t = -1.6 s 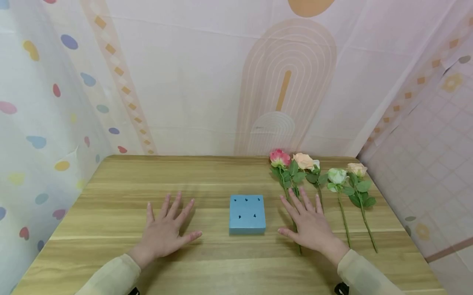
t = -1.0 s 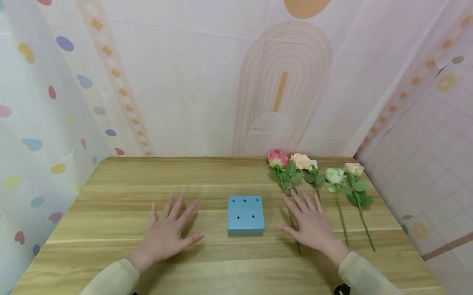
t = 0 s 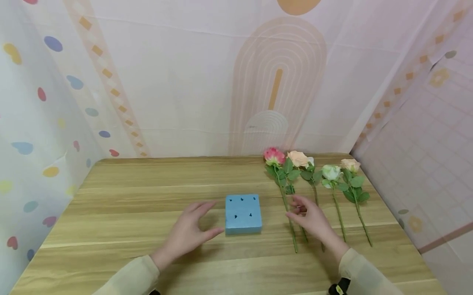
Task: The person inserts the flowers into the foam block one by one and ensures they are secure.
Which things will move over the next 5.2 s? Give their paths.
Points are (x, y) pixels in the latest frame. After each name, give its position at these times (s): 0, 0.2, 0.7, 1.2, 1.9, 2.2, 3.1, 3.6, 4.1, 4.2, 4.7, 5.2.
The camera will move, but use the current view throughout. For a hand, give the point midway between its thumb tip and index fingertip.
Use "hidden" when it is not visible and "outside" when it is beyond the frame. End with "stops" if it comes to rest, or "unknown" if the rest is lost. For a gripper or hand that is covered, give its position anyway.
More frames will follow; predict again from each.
pink rose: (282, 191) (282, 191) (282, 191) (282, 191) (281, 192) (281, 192) (274, 193) (274, 192) (269, 193) (268, 192) (268, 191) (269, 174)
left hand: (209, 214) (215, 214) (220, 210) stops
right hand: (278, 203) (278, 203) (276, 204) (279, 205) (272, 209) (270, 210) (271, 213) (269, 213) (271, 216) (271, 215) (269, 213) (266, 201)

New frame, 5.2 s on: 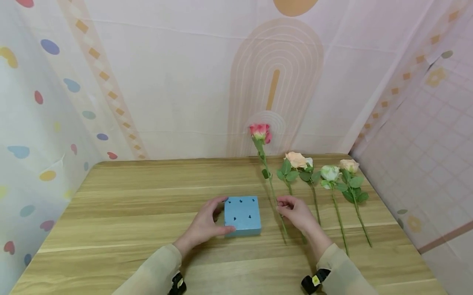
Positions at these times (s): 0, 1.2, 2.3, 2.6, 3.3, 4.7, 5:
pink rose: (268, 175) (258, 144) (234, 141) (232, 141) (228, 152) (230, 157) (230, 157)
right hand: (265, 202) (237, 183) (219, 181) (218, 182) (217, 188) (254, 201) (275, 205)

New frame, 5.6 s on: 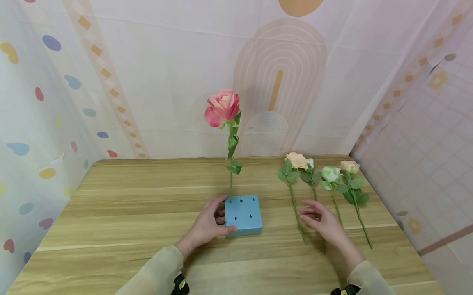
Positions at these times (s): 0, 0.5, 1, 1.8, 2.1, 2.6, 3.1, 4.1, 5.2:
peach rose: (292, 193) (292, 193) (291, 194) (289, 194) (289, 194) (282, 188) (273, 171) (264, 147) (248, 143)
right hand: (289, 208) (286, 215) (284, 217) (285, 218) (285, 219) (278, 213) (267, 203) (247, 188) (233, 187)

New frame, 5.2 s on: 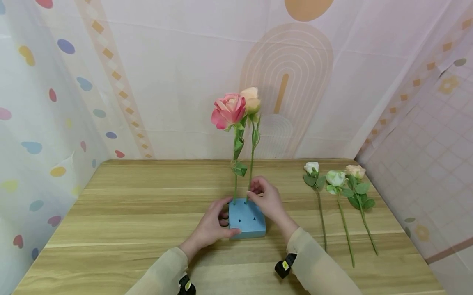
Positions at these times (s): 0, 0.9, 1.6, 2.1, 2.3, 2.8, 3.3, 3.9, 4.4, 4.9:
peach rose: (253, 146) (248, 157) stops
right hand: (237, 189) (235, 197) (237, 197) (254, 200) (262, 201) (297, 203) (315, 208) (313, 215) (311, 218) (309, 219)

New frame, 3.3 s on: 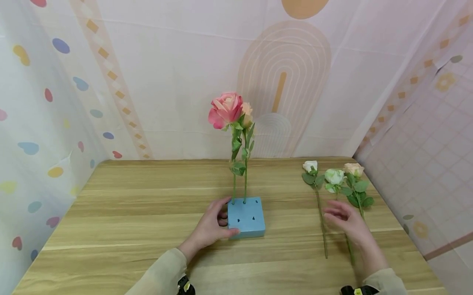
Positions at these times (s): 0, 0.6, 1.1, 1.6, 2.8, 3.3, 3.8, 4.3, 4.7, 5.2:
white rose: (319, 202) (319, 202) (319, 202) (318, 203) (306, 174) (298, 161) (286, 147) (277, 142) (271, 142) (263, 151)
right hand: (314, 207) (312, 214) (310, 216) (308, 218) (290, 203) (278, 194) (264, 183) (254, 179) (251, 179) (247, 184)

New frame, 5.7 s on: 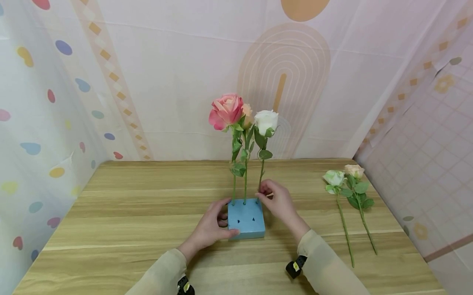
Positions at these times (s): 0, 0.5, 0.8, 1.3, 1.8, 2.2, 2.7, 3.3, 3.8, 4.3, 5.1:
pale green rose: (341, 212) (341, 212) (341, 212) (341, 212) (341, 212) (341, 212) (341, 211) (340, 210) (332, 209) (315, 198) (309, 168)
right hand: (247, 192) (250, 196) (266, 202) (309, 207) (332, 218) (332, 224) (330, 226) (330, 228) (326, 229) (311, 220) (290, 199)

